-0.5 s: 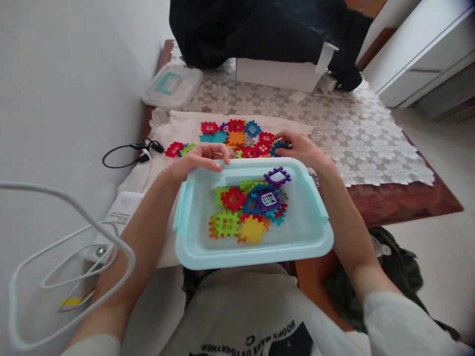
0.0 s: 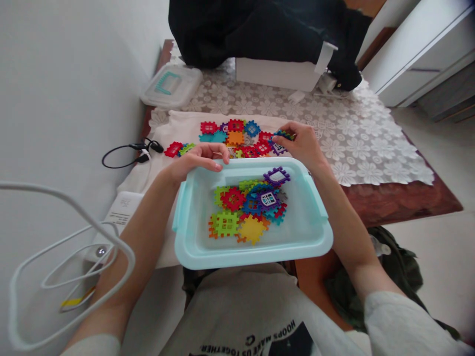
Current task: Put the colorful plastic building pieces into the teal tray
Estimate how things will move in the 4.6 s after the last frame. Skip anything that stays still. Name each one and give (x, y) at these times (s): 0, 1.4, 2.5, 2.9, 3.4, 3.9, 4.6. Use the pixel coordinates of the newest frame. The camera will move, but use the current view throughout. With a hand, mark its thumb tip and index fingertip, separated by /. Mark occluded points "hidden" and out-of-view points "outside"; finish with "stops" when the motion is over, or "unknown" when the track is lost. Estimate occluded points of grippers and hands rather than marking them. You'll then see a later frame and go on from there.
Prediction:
purple, blue and green building pieces: (284, 137) (285, 132) (282, 146) (281, 160) (281, 171) (284, 172) (274, 189)
right hand: (273, 139)/(277, 137) (288, 117)/(288, 132) (286, 129)/(283, 142) (285, 143)/(280, 152) (288, 161)/(278, 166) (283, 165)/(271, 169) (289, 149)/(261, 153)

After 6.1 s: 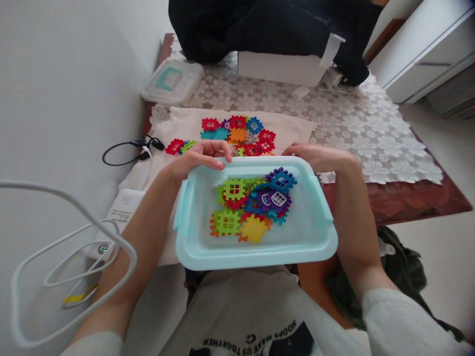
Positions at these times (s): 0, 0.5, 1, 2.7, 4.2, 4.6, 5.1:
right hand: (287, 175)/(282, 168) (294, 160)/(287, 157) (303, 188)/(292, 165) unknown

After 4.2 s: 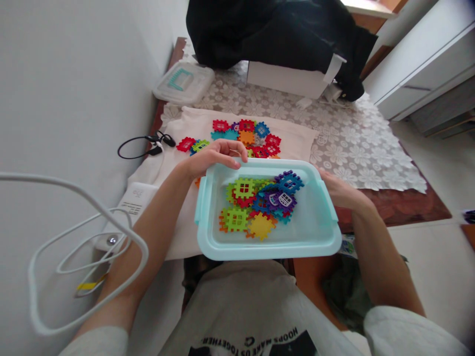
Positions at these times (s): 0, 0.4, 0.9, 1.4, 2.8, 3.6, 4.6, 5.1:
yellow and red building pieces: hidden hidden (303, 151) (268, 141) (265, 202) stops
right hand: (301, 192)/(292, 175) (300, 197)/(292, 175) (298, 167)/(296, 146) (262, 145)/(265, 140) (293, 131)/(273, 143) (264, 154)/(266, 151) (272, 141)/(274, 140) (274, 139)/(276, 140)

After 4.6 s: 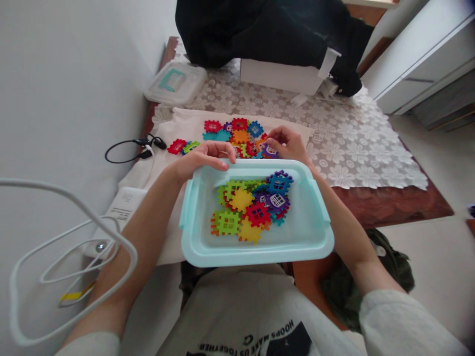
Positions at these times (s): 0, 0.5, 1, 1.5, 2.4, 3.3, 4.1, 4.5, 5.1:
purple and orange window pieces: (270, 149) (271, 148) (279, 144) (280, 179) (269, 213) stops
right hand: (265, 141)/(267, 140) (266, 139)/(269, 140) (282, 132)/(283, 131) (296, 146)/(284, 155) (261, 149)/(261, 134) (262, 152)/(260, 148) (267, 154)/(262, 147) (268, 145)/(266, 142) (263, 147)/(260, 139)

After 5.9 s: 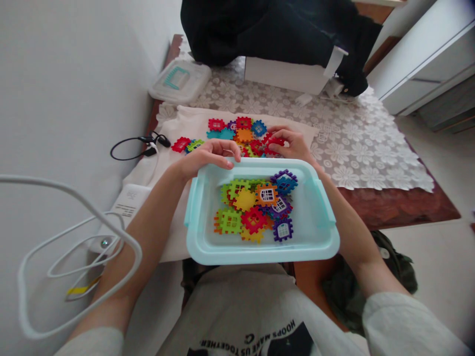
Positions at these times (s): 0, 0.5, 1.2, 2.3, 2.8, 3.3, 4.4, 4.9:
red and white building pieces: (275, 143) (277, 137) (285, 189) (271, 226) stops
pair of red building pieces: (258, 148) (258, 148) (258, 148) (264, 145) (262, 148) (260, 151) (261, 220) (261, 220)
right hand: (269, 147)/(271, 143) (275, 135)/(276, 132) (302, 148)/(283, 150) (268, 150)/(268, 139) unknown

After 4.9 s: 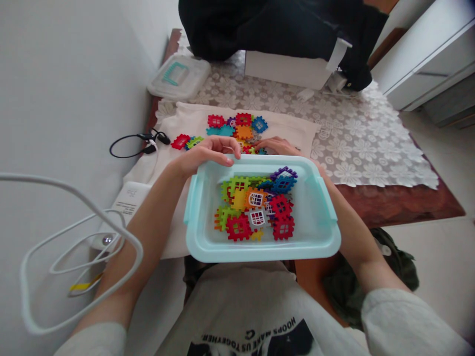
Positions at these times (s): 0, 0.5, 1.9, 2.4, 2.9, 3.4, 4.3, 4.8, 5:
lime green and turquoise building pieces: (260, 150) (268, 151) (272, 149) (288, 136) (298, 130) (301, 167) (256, 186) stops
right hand: (257, 157)/(256, 154) (256, 156)/(254, 154) (264, 146)/(265, 147) (291, 130)/(284, 120) (304, 125)/(307, 113) (336, 152)/(316, 150) (259, 151)/(258, 155) (260, 162)/(260, 153) (260, 164)/(260, 157)

